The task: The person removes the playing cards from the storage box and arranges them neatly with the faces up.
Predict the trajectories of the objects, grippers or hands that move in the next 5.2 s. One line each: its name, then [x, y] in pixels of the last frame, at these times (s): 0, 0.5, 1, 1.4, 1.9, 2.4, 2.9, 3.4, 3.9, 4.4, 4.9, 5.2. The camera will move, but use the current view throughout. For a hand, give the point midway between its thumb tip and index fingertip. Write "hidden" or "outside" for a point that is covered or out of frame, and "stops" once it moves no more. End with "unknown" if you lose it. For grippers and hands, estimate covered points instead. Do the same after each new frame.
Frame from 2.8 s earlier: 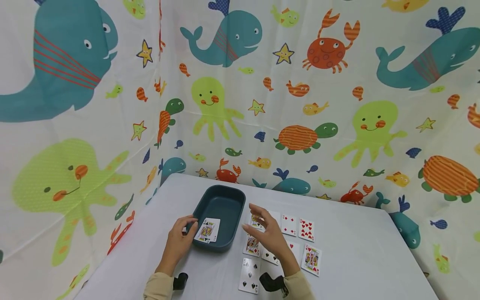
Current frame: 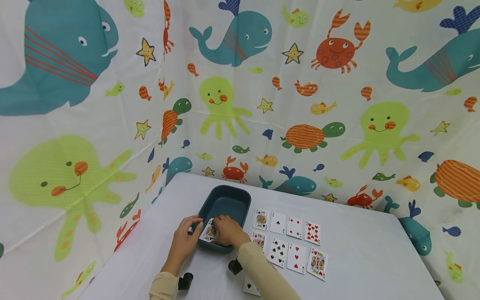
black king playing card: [209, 232] [210, 231] [212, 226] [219, 221] [237, 218] [250, 216] [274, 223] [290, 237] [295, 249] [293, 267] [292, 274] [291, 275]
right hand: [207, 233] [207, 234] [209, 230] [215, 226] [230, 223] [243, 221] [267, 229] [281, 242] [285, 257] [285, 274] [281, 283] [280, 285]

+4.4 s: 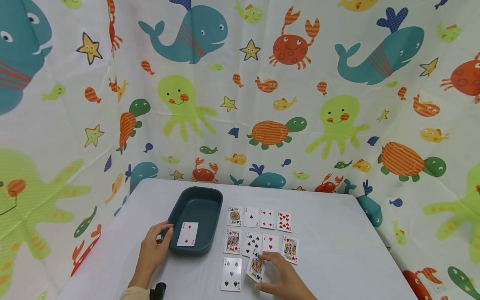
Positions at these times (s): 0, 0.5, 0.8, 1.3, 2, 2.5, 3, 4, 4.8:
right hand: [254, 273] [251, 281] [250, 284] [251, 283] [248, 272] [236, 250] [225, 231] [187, 224] [179, 233]

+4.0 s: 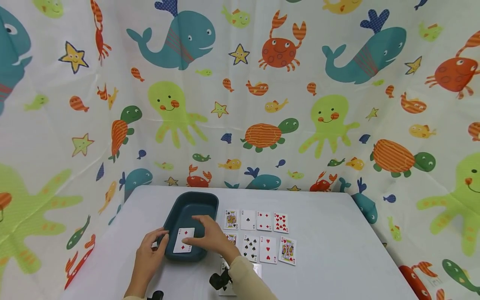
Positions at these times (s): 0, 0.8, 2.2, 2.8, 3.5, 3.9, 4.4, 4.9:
two of diamonds playing card: [184, 240] [182, 240] [180, 241] [184, 233] [195, 221] [212, 219] [239, 227] [261, 244]
right hand: [182, 230] [175, 239] [177, 243] [179, 237] [191, 226] [208, 225] [234, 231] [257, 248]

